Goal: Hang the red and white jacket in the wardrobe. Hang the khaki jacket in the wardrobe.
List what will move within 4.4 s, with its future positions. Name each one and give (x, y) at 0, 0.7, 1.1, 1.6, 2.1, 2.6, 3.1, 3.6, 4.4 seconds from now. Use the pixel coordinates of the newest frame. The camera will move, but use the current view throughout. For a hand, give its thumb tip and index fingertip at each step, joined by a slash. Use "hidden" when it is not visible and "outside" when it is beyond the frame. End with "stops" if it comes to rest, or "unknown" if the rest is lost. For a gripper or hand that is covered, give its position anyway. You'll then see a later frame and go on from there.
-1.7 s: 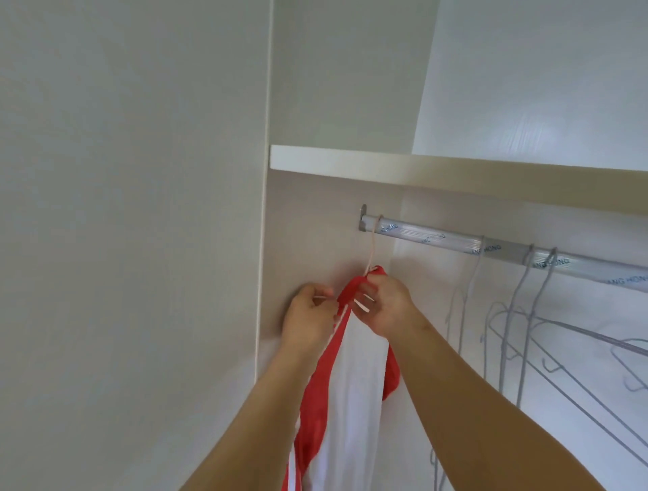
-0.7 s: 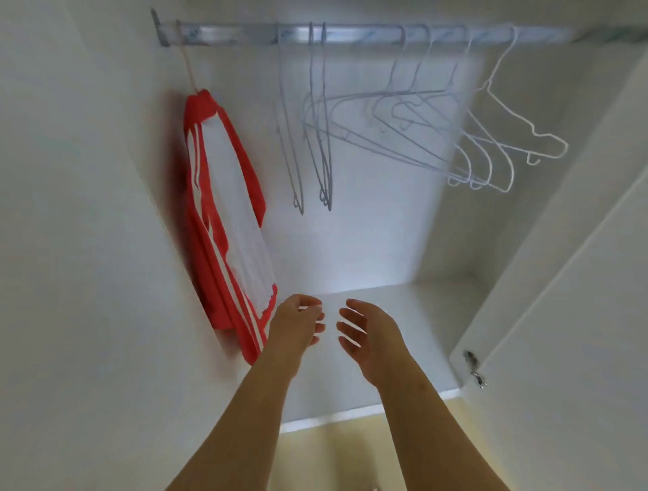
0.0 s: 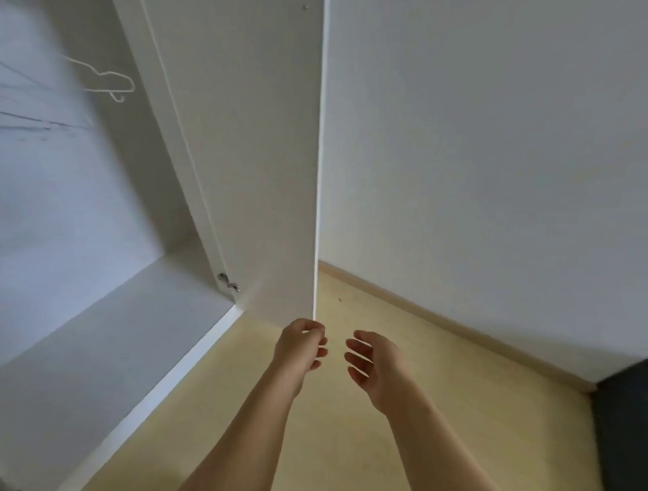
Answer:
left hand: (317, 328)/(325, 326) outside outside outside outside outside outside outside unknown
right hand: (356, 339)/(350, 336) outside outside outside outside outside outside outside unknown

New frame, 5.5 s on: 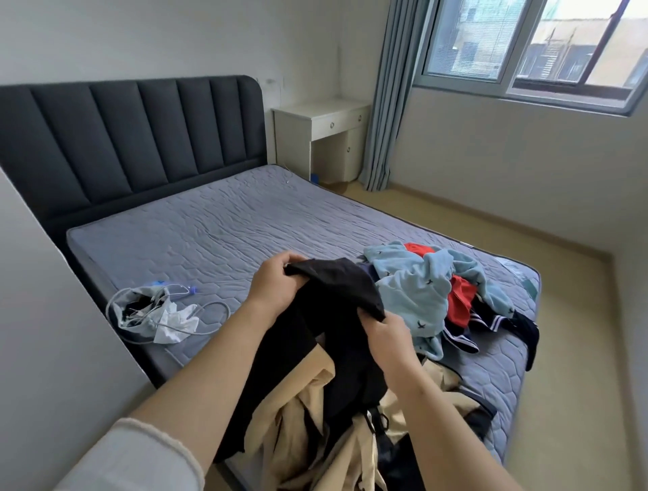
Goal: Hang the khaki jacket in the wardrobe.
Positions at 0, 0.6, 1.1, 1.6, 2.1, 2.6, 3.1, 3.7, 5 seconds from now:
khaki and black jacket: (329, 385) (371, 367) (370, 378) (357, 327) (345, 332) (367, 345) (372, 336) (332, 312) (308, 394)
left hand: (309, 272)/(311, 263) (354, 328)/(333, 326) (324, 303)/(337, 300) (352, 192)/(363, 189) (287, 215)/(291, 218) (338, 258)/(332, 242) (342, 273)/(348, 267) (336, 174)/(344, 183) (269, 315)/(276, 313)
right hand: (359, 306)/(353, 322) (417, 265)/(415, 264) (430, 288)/(424, 292) (372, 253)/(377, 209) (403, 228)/(394, 223) (428, 235)/(424, 245) (432, 223)/(433, 226) (421, 231)/(414, 221) (324, 294)/(331, 295)

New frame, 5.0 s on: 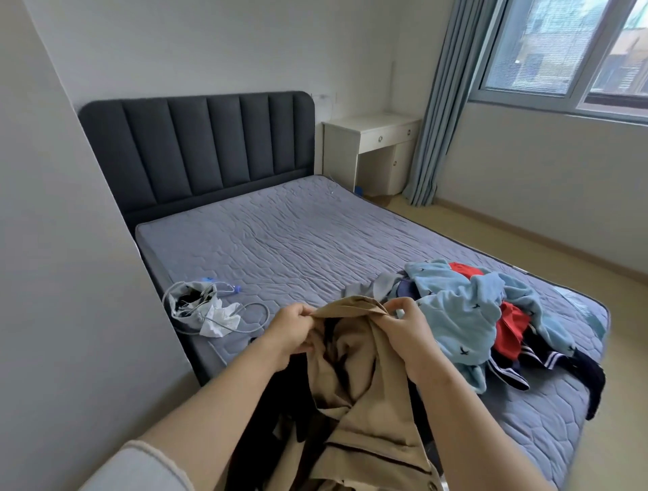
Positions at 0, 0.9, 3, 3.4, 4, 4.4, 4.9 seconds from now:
khaki and black jacket: (344, 405) (355, 449) hidden hidden hidden hidden hidden
left hand: (314, 321)/(321, 320) (332, 331)/(335, 337) unknown
right hand: (369, 306)/(376, 308) (366, 370)/(374, 357) unknown

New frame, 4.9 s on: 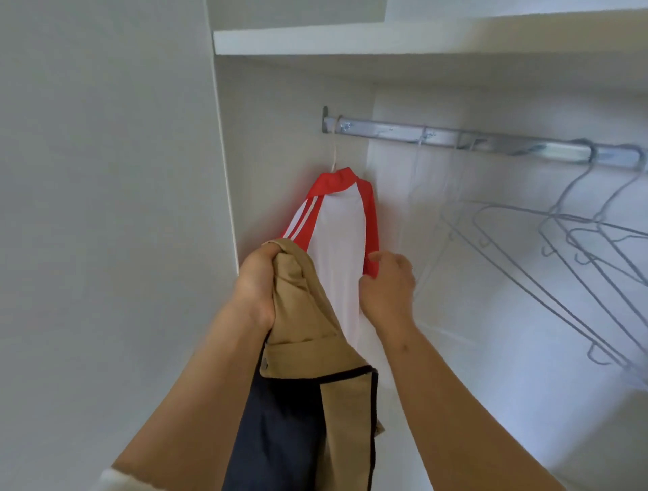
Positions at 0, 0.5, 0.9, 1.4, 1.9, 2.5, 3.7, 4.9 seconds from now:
khaki and black jacket: (304, 380) (339, 335) (343, 330) (297, 398) outside outside outside outside
white wire hanger: (413, 213) (408, 225) (401, 207) (380, 286) (468, 357) outside outside outside
left hand: (281, 244)/(301, 251) (303, 232)/(321, 235) (312, 230)/(327, 234) (294, 269)/(306, 280) (312, 343)/(320, 363) (346, 438)/(334, 446) outside outside
right hand: (374, 275)/(371, 249) (401, 245)/(395, 244) (404, 231)/(396, 237) (384, 324)/(376, 332) (392, 464)/(397, 488) outside outside outside

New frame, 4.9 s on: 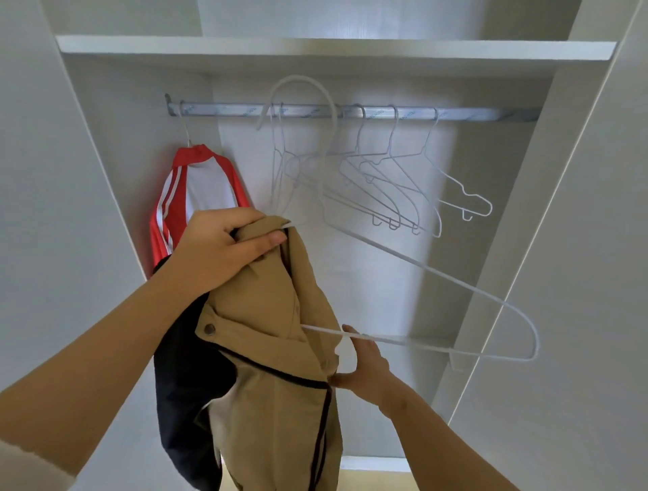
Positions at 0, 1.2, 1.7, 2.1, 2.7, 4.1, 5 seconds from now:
khaki and black jacket: (258, 359) (265, 381) (292, 365) (301, 361) (325, 371) (315, 371) (280, 360)
white wire hanger: (364, 278) (308, 304) (320, 242) (327, 250) (350, 267) (346, 260) (283, 267)
left hand: (280, 232)/(283, 219) (271, 262)/(253, 257) (301, 247)/(278, 258) (291, 248)/(284, 251) (278, 257)/(286, 246) (300, 254)/(295, 257) (245, 271)/(248, 263)
right hand: (323, 376)/(339, 326) (420, 302)/(414, 312) (353, 262)/(343, 276) (370, 268)/(374, 275) (381, 275)/(386, 297) (375, 271)/(381, 289) (295, 303)/(294, 318)

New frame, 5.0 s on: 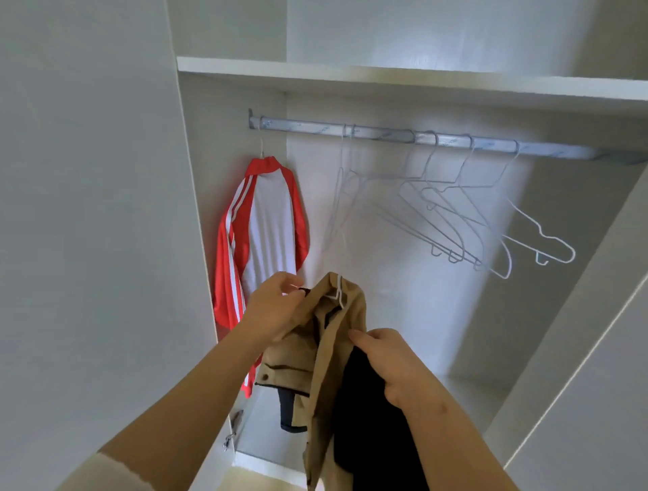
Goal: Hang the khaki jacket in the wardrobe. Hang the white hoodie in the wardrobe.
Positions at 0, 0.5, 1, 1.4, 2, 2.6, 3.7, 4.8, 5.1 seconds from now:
khaki and black jacket: (339, 390) (262, 271) (250, 190) (258, 190) (254, 198) (246, 206) (242, 281) hidden hidden
white wire hanger: (338, 289) (284, 201) (290, 133) (293, 126) (289, 139) (278, 137) hidden hidden hidden
left hand: (301, 287)/(303, 279) (257, 216)/(261, 210) (258, 171)/(259, 170) (256, 179)/(259, 176) (241, 207)/(244, 194) (236, 227)/(236, 216) outside unknown
right hand: (346, 327)/(345, 343) (274, 248)/(272, 247) (277, 179)/(273, 177) (287, 172)/(283, 170) (265, 213)/(275, 191) (249, 222)/(266, 210) outside unknown

